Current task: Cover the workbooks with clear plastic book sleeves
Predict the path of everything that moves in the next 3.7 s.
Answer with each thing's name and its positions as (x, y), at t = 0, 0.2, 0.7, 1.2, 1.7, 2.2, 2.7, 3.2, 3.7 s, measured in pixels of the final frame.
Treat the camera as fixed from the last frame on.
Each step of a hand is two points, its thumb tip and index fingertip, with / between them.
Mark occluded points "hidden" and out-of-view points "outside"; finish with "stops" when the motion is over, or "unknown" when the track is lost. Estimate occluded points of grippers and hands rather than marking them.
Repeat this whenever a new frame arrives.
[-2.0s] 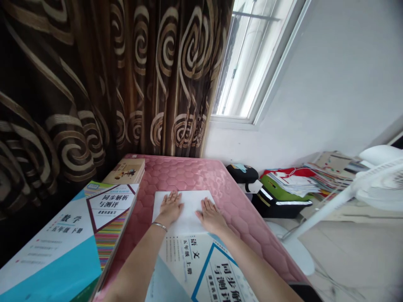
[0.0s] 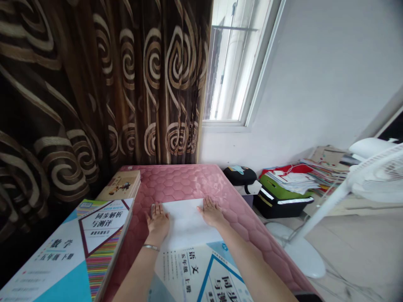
left hand: (166, 213)/(163, 205) (172, 232)/(168, 221) (169, 242)/(166, 228) (169, 242)/(166, 229) (168, 243)/(166, 229) (170, 240)/(168, 227) (218, 230)/(212, 217) stops
right hand: (198, 206)/(204, 199) (197, 206)/(203, 200) (152, 213)/(162, 209) (152, 211)/(160, 204) (153, 205)/(159, 202) (199, 219)/(200, 211) (209, 210)/(213, 210) (209, 209)/(213, 208) (204, 198)/(212, 201)

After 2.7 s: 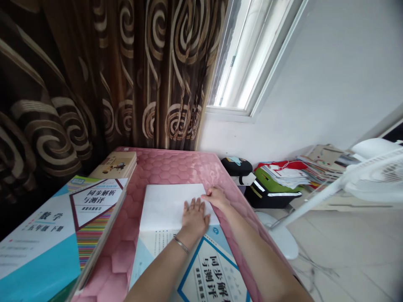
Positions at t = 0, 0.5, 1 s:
right hand: (202, 196)/(206, 196) (203, 195)/(207, 194) (199, 184)/(206, 188)

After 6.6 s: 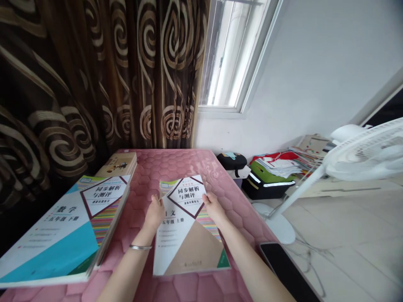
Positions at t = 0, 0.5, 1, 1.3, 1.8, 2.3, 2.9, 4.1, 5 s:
right hand: (203, 194)/(200, 196) (205, 197)/(202, 201) (203, 198)/(200, 203) (202, 199)/(201, 203) (201, 202)/(199, 198) (200, 202)/(199, 198) (183, 228)/(183, 212) (183, 224)/(185, 211) (189, 193)/(192, 186)

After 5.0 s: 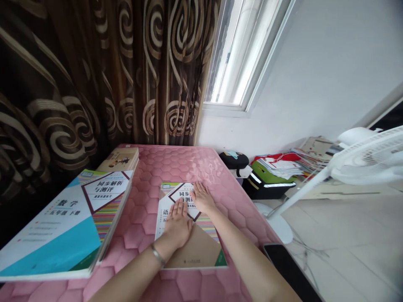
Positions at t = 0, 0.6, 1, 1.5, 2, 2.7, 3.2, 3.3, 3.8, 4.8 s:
tan and white Chinese workbook: (187, 224) (186, 222) (186, 223) (187, 224) (188, 162) (187, 225) (188, 226) (186, 225) (186, 227) (181, 229)
clear plastic book sleeve: (187, 224) (186, 222) (186, 223) (187, 224) (187, 162) (187, 225) (188, 223) (186, 218) (179, 208) hidden
left hand: (189, 219)/(186, 203) (170, 238)/(169, 218) (172, 232)/(170, 216) (171, 225)/(170, 212) (148, 206)/(151, 204) (151, 209)/(153, 200) (148, 207)/(152, 201) (146, 206)/(150, 201) (147, 207)/(151, 201) (151, 212)/(157, 205)
right hand: (191, 191)/(194, 184) (173, 239)/(174, 219) (202, 226)/(205, 214) (200, 214)/(196, 216) (207, 179)/(201, 176) (201, 255)/(195, 240) (206, 246)/(201, 250) (207, 235)/(203, 242) (201, 218)/(208, 218) unknown

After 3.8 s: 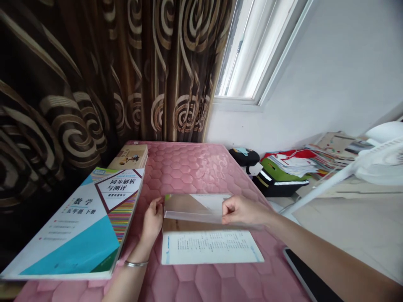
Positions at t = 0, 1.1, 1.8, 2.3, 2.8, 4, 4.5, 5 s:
tan and white Chinese workbook: (203, 228) (195, 228) (199, 227) (201, 226) (205, 229) (210, 228) stops
clear plastic book sleeve: (195, 209) hidden (197, 175) (197, 175) (197, 175) (198, 175) (199, 187) (195, 186)
left hand: (160, 205)/(163, 199) (163, 211)/(169, 203) (164, 209)/(170, 202) (171, 211)/(175, 207) (171, 203)/(171, 211) (174, 170)/(173, 169) (171, 195)/(170, 190) (175, 203)/(172, 187)

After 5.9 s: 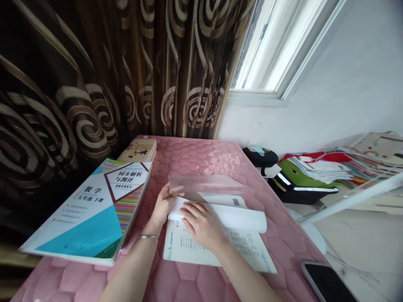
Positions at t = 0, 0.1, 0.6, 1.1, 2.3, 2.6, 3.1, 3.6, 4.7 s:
tan and white Chinese workbook: (215, 230) (215, 230) (215, 230) (207, 228) (212, 228) stops
clear plastic book sleeve: (204, 184) (204, 184) (204, 184) (202, 183) (208, 184) (206, 183) (206, 185) (206, 184) (211, 179)
right hand: (184, 218)/(179, 210) (183, 217)/(179, 210) (183, 214)/(179, 207) (227, 194)/(230, 181) unknown

